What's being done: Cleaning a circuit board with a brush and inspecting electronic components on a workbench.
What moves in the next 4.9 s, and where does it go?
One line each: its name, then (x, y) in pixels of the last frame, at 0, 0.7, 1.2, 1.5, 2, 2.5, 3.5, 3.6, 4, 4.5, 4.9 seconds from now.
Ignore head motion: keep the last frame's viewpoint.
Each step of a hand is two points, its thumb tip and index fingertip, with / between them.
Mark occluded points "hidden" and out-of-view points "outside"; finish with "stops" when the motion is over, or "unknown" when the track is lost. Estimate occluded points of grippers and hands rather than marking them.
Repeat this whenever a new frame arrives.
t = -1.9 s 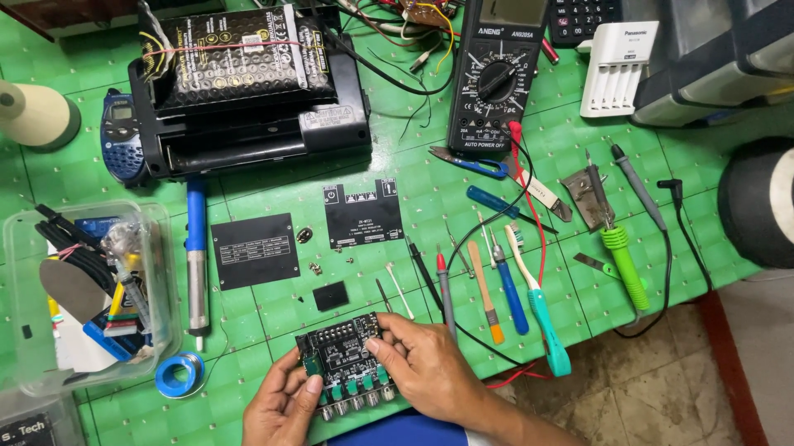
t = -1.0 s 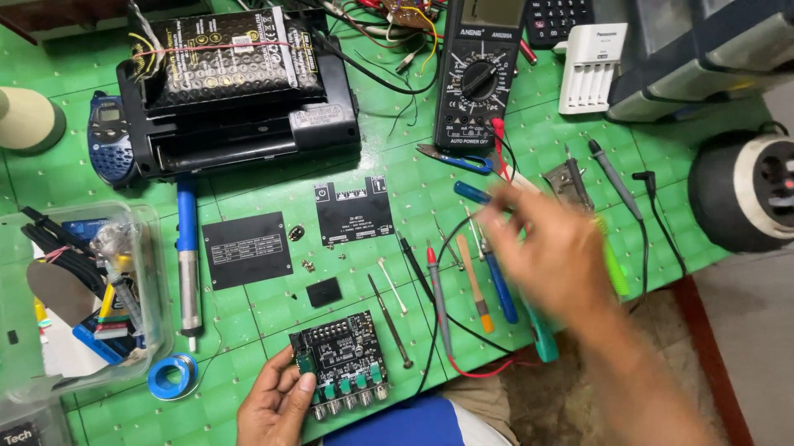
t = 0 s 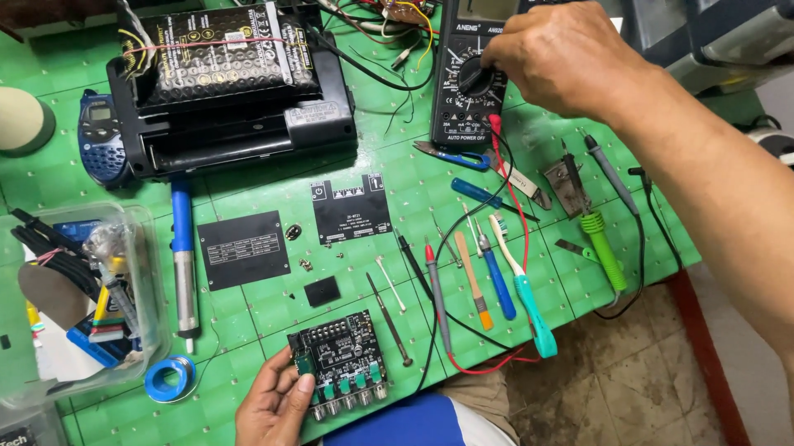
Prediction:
right hand: (498, 54)/(489, 60) (498, 62)/(483, 61) (477, 90)/(498, 63) (474, 89)/(499, 64) (489, 78)/(485, 76) (481, 86)/(483, 71) (470, 82)/(502, 62) stops

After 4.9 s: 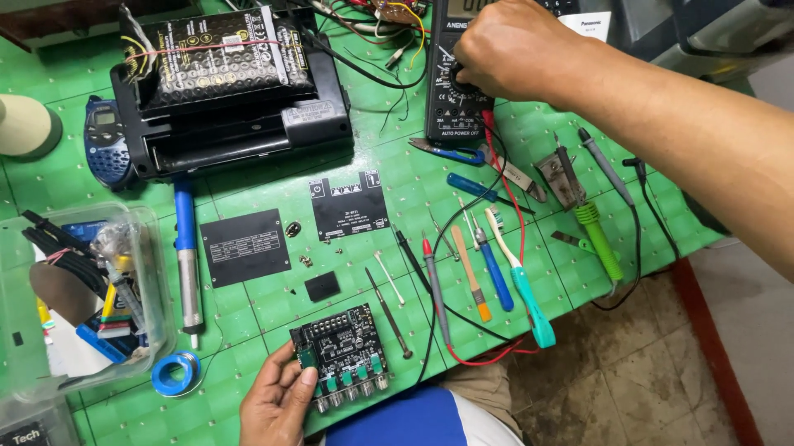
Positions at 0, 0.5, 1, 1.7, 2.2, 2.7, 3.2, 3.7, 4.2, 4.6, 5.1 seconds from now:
black circuit board with green potentiometers: (340, 356) (337, 356) (338, 357) (337, 357) (336, 364) (329, 364) (326, 367) (326, 366) (337, 352) stops
left hand: (312, 374)/(288, 343) (310, 373)/(285, 344) (310, 374)/(287, 344) (310, 374)/(287, 344) (311, 380)/(292, 351) (302, 383)/(276, 355) (298, 387)/(277, 357) (300, 387)/(276, 356) (305, 373)/(292, 346) (312, 371)/(300, 339) (313, 371)/(302, 333)
right hand: (465, 78)/(494, 61) (464, 78)/(493, 61) (461, 76)/(492, 66) (462, 70)/(502, 63) (503, 334)/(503, 340) (458, 344)/(462, 368) (448, 341)/(449, 355) (445, 337)/(452, 357) (456, 348)/(455, 362) (458, 307)/(462, 293) (435, 295)/(442, 259)

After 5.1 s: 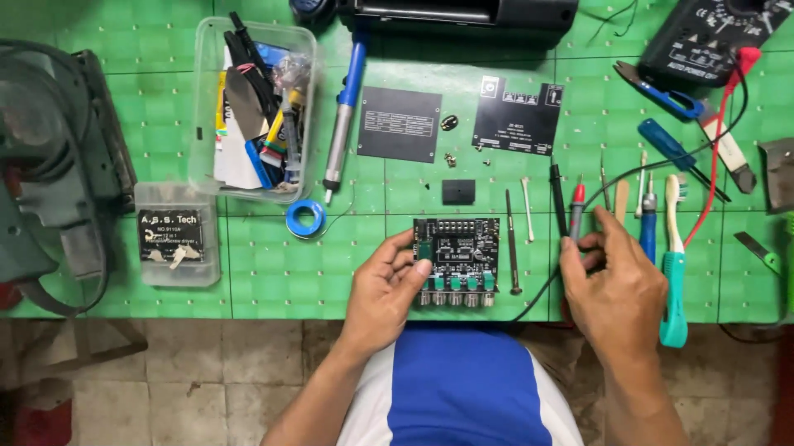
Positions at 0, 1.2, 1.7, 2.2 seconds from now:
black circuit board with green potentiometers: (455, 260) (417, 251) stops
red and gray multimeter probe: (576, 221) (648, 237) (632, 239) (585, 215)
left hand: (427, 265)/(419, 229) (392, 260)/(372, 227) (407, 252)/(376, 218) (402, 253)/(372, 220)
right hand: (572, 243)/(597, 209) (636, 257)/(635, 248) (618, 253)/(616, 241) (553, 222)/(582, 221)

